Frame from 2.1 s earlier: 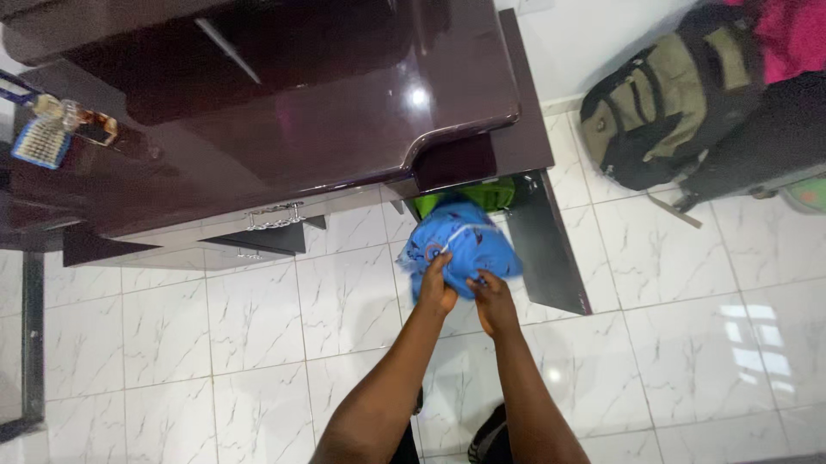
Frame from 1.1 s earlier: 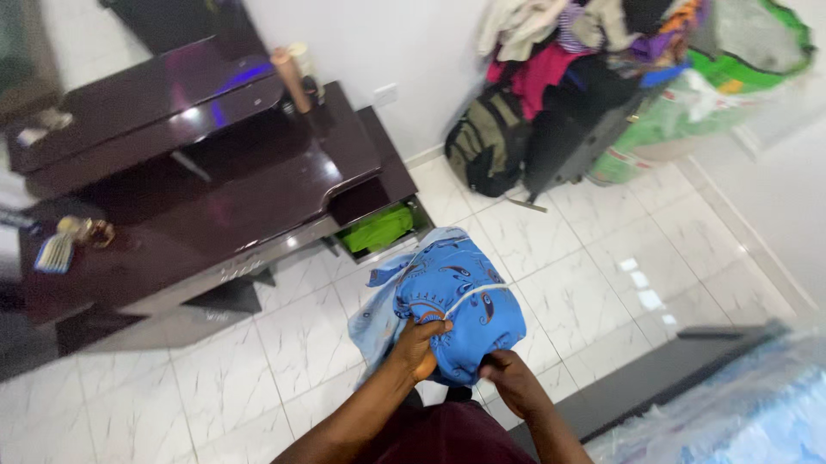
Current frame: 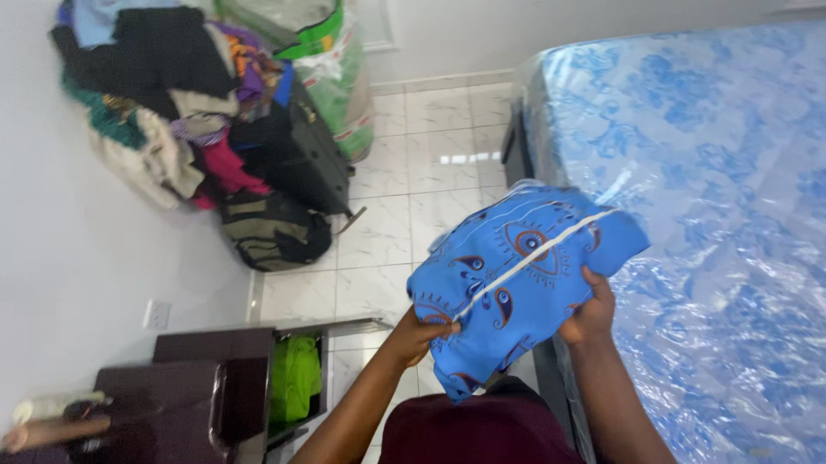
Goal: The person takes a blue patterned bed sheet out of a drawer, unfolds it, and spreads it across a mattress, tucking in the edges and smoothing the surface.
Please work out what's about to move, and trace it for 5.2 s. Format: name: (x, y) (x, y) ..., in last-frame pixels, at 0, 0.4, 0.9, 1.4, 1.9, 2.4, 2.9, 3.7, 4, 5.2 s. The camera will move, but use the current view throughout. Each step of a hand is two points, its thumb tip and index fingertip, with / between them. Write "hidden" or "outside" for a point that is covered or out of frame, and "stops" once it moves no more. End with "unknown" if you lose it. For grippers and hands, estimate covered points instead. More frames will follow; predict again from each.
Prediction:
blue patterned bed sheet: (519, 273) (707, 219) (752, 213) (749, 213) (793, 273) (816, 331) outside outside (769, 314) outside
left hand: (455, 327)/(455, 307) (560, 244)/(563, 249) (720, 215)/(703, 230) (712, 250)/(704, 241) (692, 256)/(771, 228) (784, 245)/(818, 251) outside outside (821, 108)/outside outside
right hand: (586, 270)/(563, 250) (803, 231)/(773, 199) (789, 248)/(806, 226) (747, 290)/(745, 261) outside outside outside (739, 363)/(790, 366) outside outside

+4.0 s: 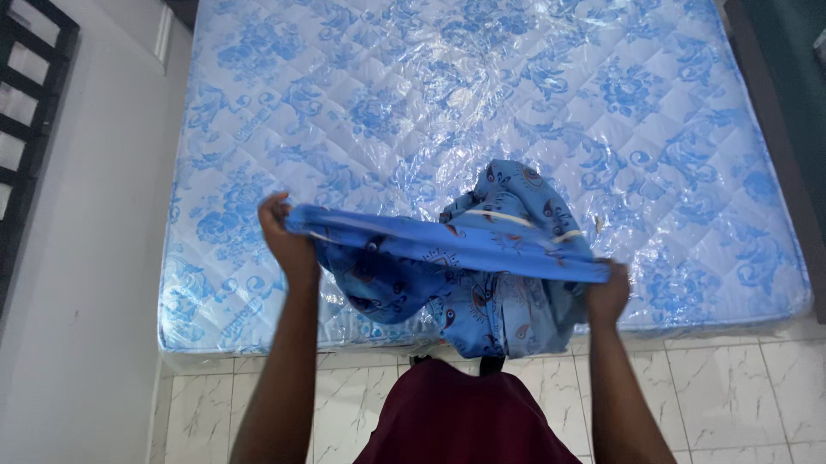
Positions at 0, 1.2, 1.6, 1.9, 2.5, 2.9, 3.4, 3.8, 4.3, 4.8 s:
blue patterned bed sheet: (471, 260) (532, 223) (507, 217) (478, 200) (506, 188) (524, 146) (511, 194) (505, 214) (569, 174) (574, 220)
left hand: (302, 208)/(287, 196) (508, 199)/(537, 199) (403, 149)/(452, 137) (375, 165)/(415, 145) (328, 129)/(362, 105) (334, 165)/(338, 158) (498, 288)/(503, 280) (460, 277)/(465, 271) (400, 199)/(400, 195) (378, 228)/(374, 224)
right hand: (598, 267)/(596, 262) (653, 281)/(660, 243) (610, 283)/(624, 241) (576, 265)/(589, 254) (702, 145)/(687, 138) (683, 206)/(699, 194) (528, 284)/(540, 260) (590, 247)/(591, 239) outside/(821, 183) unknown

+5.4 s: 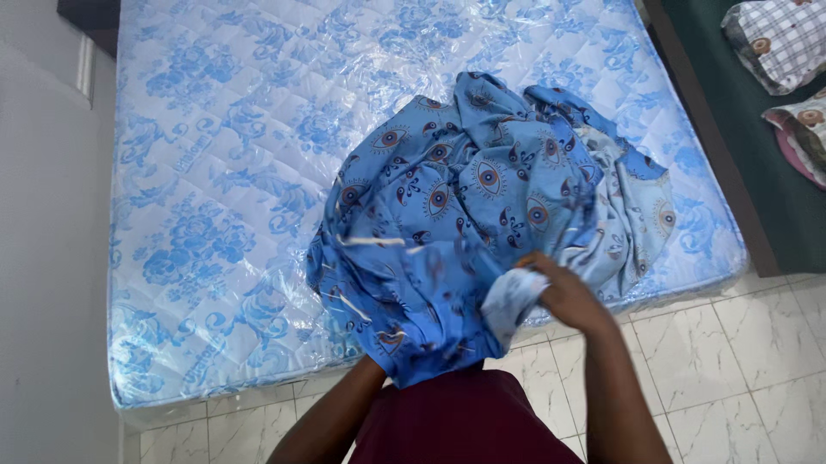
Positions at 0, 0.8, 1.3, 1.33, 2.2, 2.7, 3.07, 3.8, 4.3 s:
blue patterned bed sheet: (478, 219) (440, 219) (444, 215) (444, 215) (437, 212) (432, 225) (431, 222) (440, 225) (401, 273)
left hand: (399, 315)/(392, 308) (421, 357)/(422, 339) (369, 265)/(380, 257) (357, 265)/(370, 254) (443, 309)/(438, 291) (268, 315)/(272, 315) outside/(9, 374) (384, 324)/(372, 290) (230, 349)/(235, 336)
right hand: (534, 285)/(524, 267) (468, 311)/(467, 297) (484, 297)/(485, 278) (489, 293)/(490, 277) (454, 308)/(444, 271) (484, 289)/(477, 270) (526, 228)/(516, 212) (439, 314)/(417, 254) (513, 333)/(504, 316)

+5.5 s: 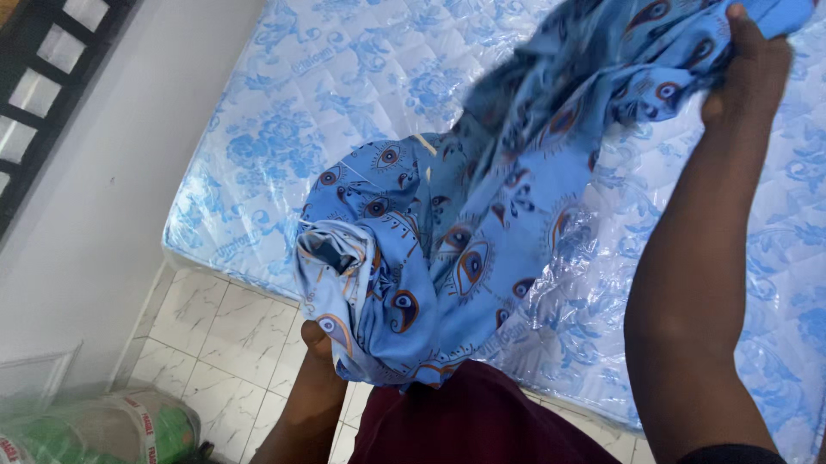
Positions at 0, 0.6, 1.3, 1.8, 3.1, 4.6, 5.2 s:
blue patterned bed sheet: (484, 213) (497, 174) (536, 224) (537, 207) (545, 230) (537, 236) (512, 207)
left hand: (324, 320)/(352, 271) (439, 306)/(441, 266) (414, 287)/(387, 294) (407, 224)/(418, 233) (380, 244)/(375, 251) (411, 386)/(399, 377) (529, 445)/(550, 438)
right hand: (722, 30)/(733, 7) (553, 290)/(561, 266) outside outside outside outside outside

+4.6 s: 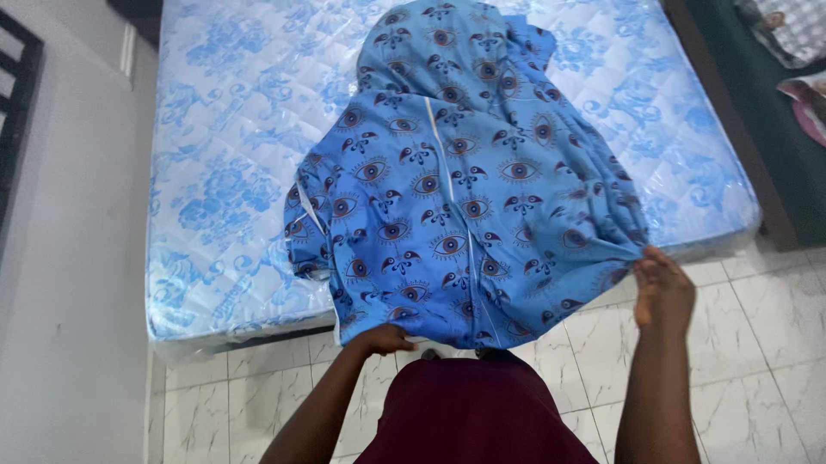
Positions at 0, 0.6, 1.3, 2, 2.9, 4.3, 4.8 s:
blue patterned bed sheet: (458, 193) (369, 179) stops
left hand: (418, 344)/(405, 350) (517, 293)/(531, 288) (690, 249)/(728, 260) (823, 159)/outside outside outside outside
right hand: (657, 262)/(655, 251) (698, 297)/(669, 273) outside outside outside outside outside

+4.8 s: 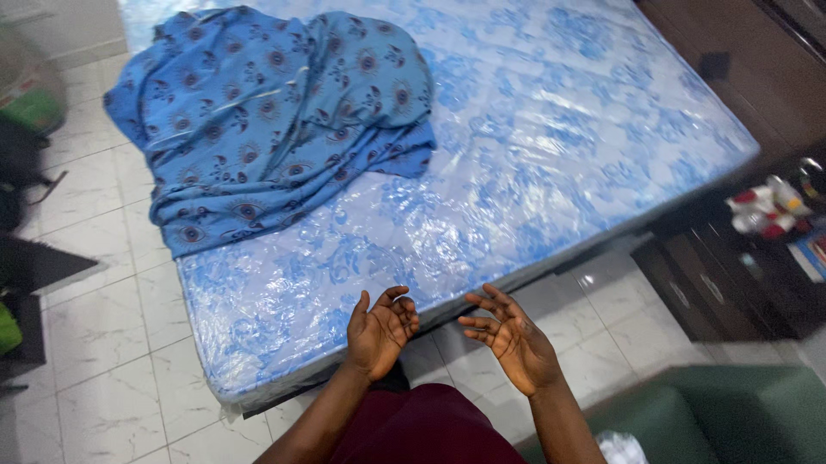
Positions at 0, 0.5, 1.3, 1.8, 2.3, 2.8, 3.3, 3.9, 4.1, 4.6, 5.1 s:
blue patterned bed sheet: (268, 122) (268, 122) (268, 122) (268, 122) (261, 114) (239, 80) (252, 90) (259, 71) (264, 77) (277, 105) (290, 126)
left hand: (364, 290)/(405, 291) (312, 242)/(349, 239) (306, 186)/(334, 181) (297, 185)/(326, 179) (308, 167)/(337, 165) (347, 115)/(345, 109) (395, 106)/(389, 100) (381, 95)/(352, 52) (374, 94)/(374, 77) (387, 110)/(392, 100) (381, 132)/(388, 116)
right hand: (519, 316)/(483, 286) (424, 237)/(401, 228) (384, 145)/(366, 154) (379, 143)/(369, 156) (360, 168)/(362, 164) (361, 116)/(354, 106) (377, 132)/(373, 137) (387, 56)/(386, 61) (368, 79)/(366, 69) (391, 146)/(384, 140) (437, 106)/(447, 106)

